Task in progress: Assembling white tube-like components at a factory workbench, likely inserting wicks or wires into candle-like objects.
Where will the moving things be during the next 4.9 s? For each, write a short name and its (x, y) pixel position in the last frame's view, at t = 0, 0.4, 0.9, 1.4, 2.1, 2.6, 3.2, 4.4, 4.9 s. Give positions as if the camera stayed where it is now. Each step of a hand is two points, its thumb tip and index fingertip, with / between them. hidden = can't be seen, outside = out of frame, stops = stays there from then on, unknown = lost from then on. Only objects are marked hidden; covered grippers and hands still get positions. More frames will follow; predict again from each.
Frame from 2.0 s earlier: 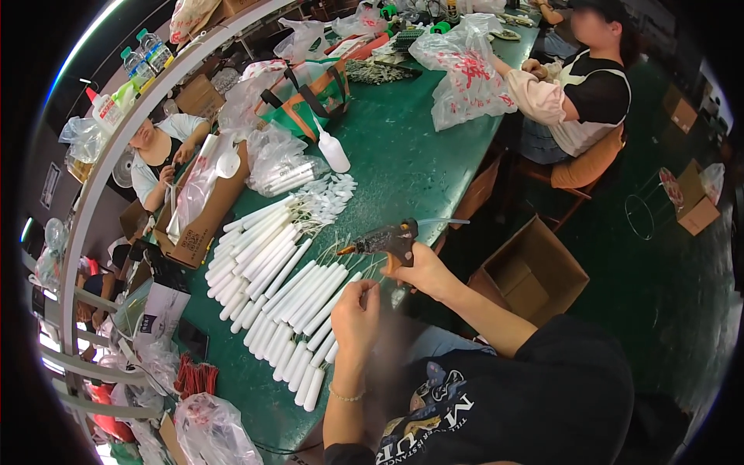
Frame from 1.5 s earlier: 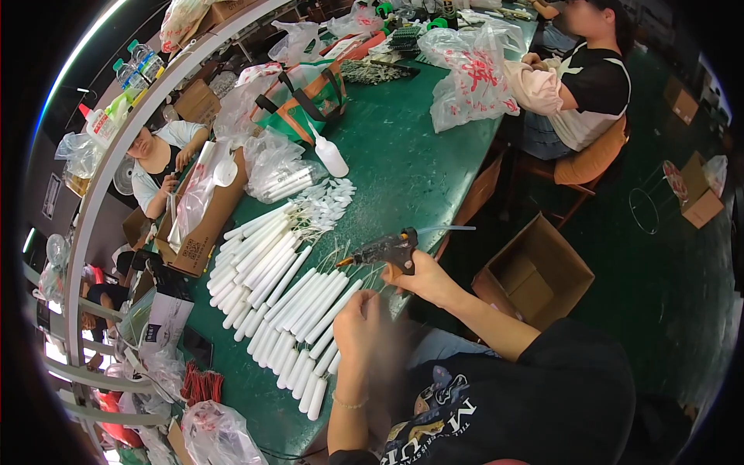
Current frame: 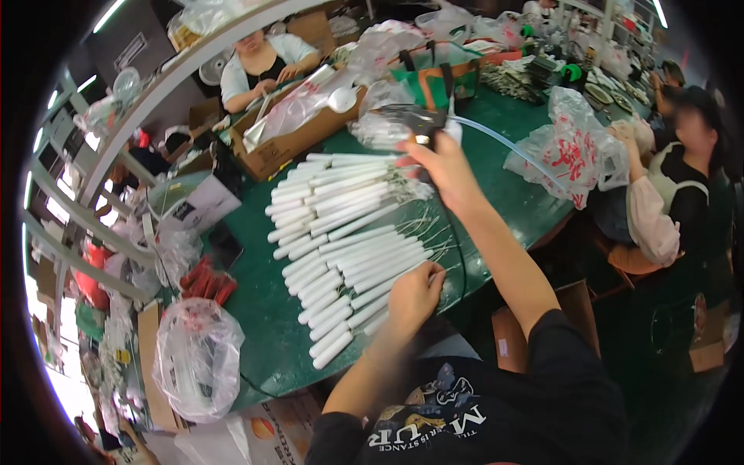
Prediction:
black and orange hot glue gun: (416, 121) (472, 183) (502, 278) (498, 277) (495, 275) (495, 275) (507, 245) (514, 198) (514, 198)
white candle tube with wires: (381, 320) (381, 321) (396, 307) (395, 307) (395, 307) (395, 306) (389, 303) stops
translucent flame-shaped tip: hidden hidden hidden hidden hidden hidden hidden (451, 223) (454, 260)
right hand: (408, 143)/(408, 136) (460, 207)/(459, 195) (495, 286)/(495, 287) (490, 286)/(492, 284) (486, 283)/(489, 282) (487, 283)/(490, 284) (499, 252)/(501, 255) (456, 221)/(458, 217) (461, 258)/(457, 255)

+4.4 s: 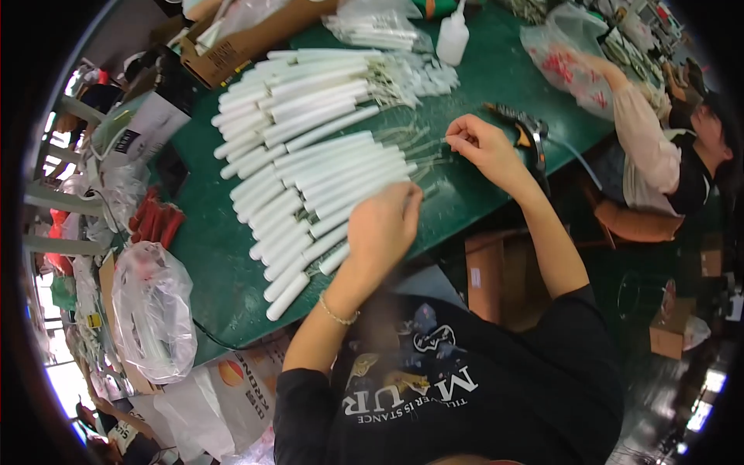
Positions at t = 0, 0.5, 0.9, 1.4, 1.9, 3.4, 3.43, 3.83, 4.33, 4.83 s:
white candle tube with wires: (355, 238) (363, 234) (370, 230) (369, 230) (367, 231) (415, 221) (418, 220) (444, 233) (419, 235) (430, 232)
white candle tube with wires: (337, 236) (337, 236) (337, 236) (337, 236) (337, 236) (337, 236) (337, 236) (337, 236) (337, 236) (348, 222)
translucent flame-shaped tip: (446, 141) (448, 186) (449, 184) (451, 183) (440, 192) (441, 206) stops
right hand: (453, 139)/(455, 134) (456, 185)/(451, 180) (458, 183)/(453, 178) (462, 181)/(456, 177) (450, 189)/(444, 185) (442, 203)/(437, 204) (439, 203)/(435, 203) (425, 209)/(437, 199) (434, 218)/(444, 206) (446, 176)/(450, 168)

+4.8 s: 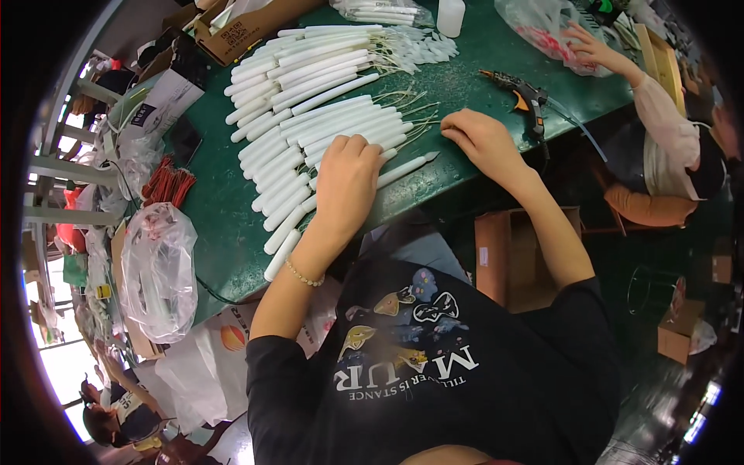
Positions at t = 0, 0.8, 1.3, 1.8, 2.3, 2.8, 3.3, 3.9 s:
black and orange hot glue gun: (522, 91) (522, 91) (520, 94) (501, 81) (453, 91) (478, 94) (586, 102) (511, 122)
white candle tube with wires: (346, 180) (360, 174) (368, 176) (364, 176) (362, 175) (360, 175) (359, 177) (354, 179)
left hand: (383, 159)/(380, 151) (412, 148)/(412, 141) (419, 143)/(417, 140) (419, 143)/(414, 139) stops
right hand: (443, 137)/(447, 129) (434, 136)/(438, 131) (519, 117)/(542, 118) (478, 112)/(481, 108) (438, 131)/(445, 117) (470, 130)/(467, 106) (567, 113)/(572, 104) (498, 136)/(492, 136)

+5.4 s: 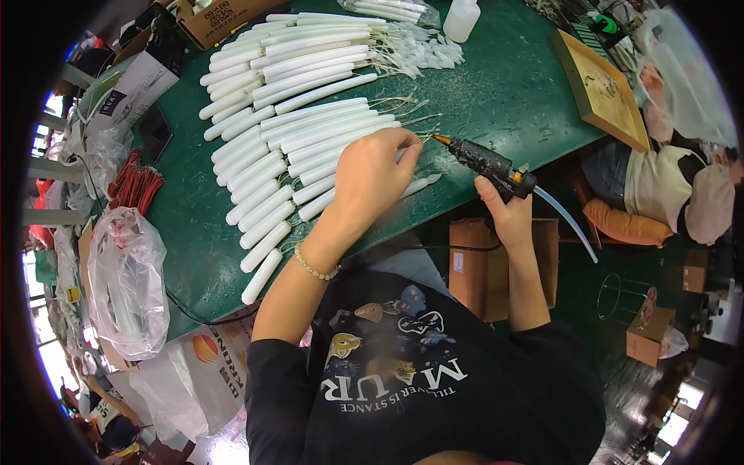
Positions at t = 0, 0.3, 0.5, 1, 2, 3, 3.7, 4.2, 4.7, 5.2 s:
black and orange hot glue gun: (489, 165) (491, 166) (493, 164) (505, 96) (510, 101) stops
translucent flame-shaped tip: hidden hidden hidden hidden (452, 139) (441, 147) (436, 152) (431, 156) stops
left hand: (417, 147)/(412, 143) (417, 146)/(412, 142) (417, 145)/(412, 141) (413, 150)/(409, 151) (414, 153)/(410, 150) (415, 152)/(414, 146) (419, 156)/(418, 149) (419, 157)/(417, 150) (417, 162)/(414, 149) (411, 175)/(409, 158)
right hand: (477, 177)/(479, 174) (478, 179)/(481, 173) (481, 176)/(484, 167) (518, 103)/(533, 119) (453, 143)/(450, 134) (446, 149)/(439, 143) (443, 153)/(435, 147) stops

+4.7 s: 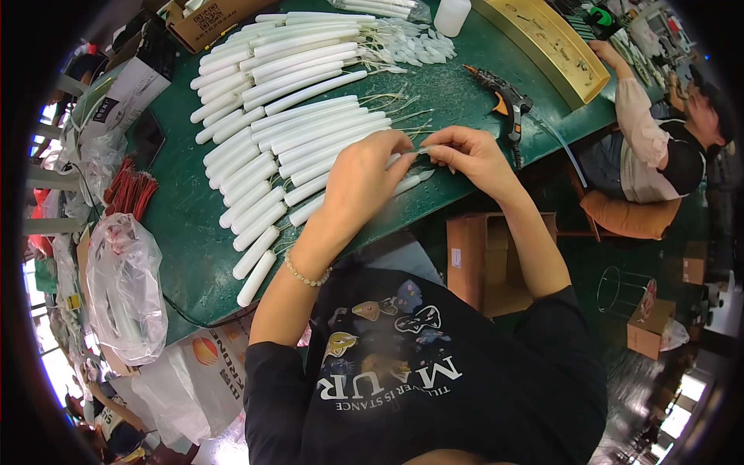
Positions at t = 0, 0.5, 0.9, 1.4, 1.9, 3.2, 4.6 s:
white candle tube with wires: (384, 196) (384, 196) (384, 196) (384, 196) (384, 196) (363, 213) (379, 193)
white candle tube with wires: (342, 188) (345, 186) (352, 183) (351, 187) (359, 184) (354, 176) (377, 174)
white candle tube with wires: (331, 177) (331, 177) (331, 177) (331, 177) (331, 177) (331, 177) (347, 160)
translucent flame-shaped tip: (427, 174) (427, 174) (427, 174) (427, 174) hidden (424, 193) (422, 169)
left hand: (410, 159)/(407, 146) (404, 173)/(402, 155) (411, 171)/(406, 158) (412, 174)/(402, 169) (411, 174)/(404, 170) (280, 274)/(262, 255) (406, 141)/(403, 135)
right hand: (434, 150)/(426, 146) (434, 153)/(427, 149) (433, 156)/(428, 152) (432, 158)/(429, 157) (433, 166)/(436, 157) (427, 178)/(423, 150) (505, 116)/(518, 130)

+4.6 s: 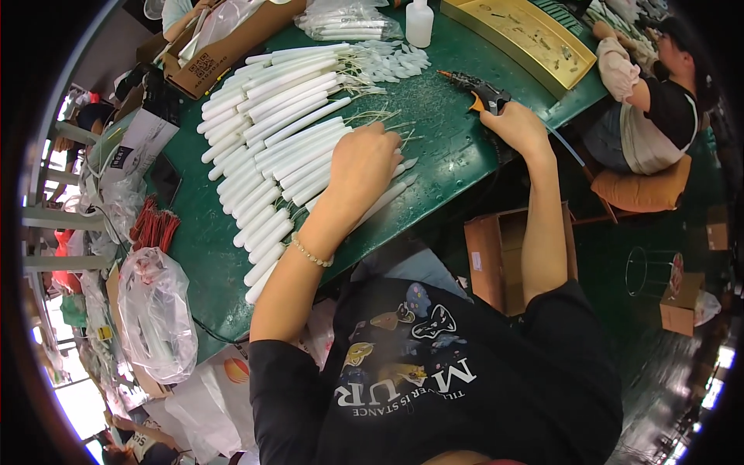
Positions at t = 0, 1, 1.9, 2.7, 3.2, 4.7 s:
black and orange hot glue gun: (481, 92) (431, 90) (479, 122) (460, 133) (460, 133) (495, 86)
left hand: (394, 155)/(391, 150) (405, 142)/(398, 136) (388, 133)/(382, 129) (387, 132)/(383, 130) (388, 130)/(382, 128) (388, 136)/(386, 134)
right hand: (487, 114)/(504, 124) (419, 131)/(427, 112) (473, 142)/(467, 139) (456, 152)/(457, 150) (456, 151)/(459, 151) (391, 81)/(400, 76)

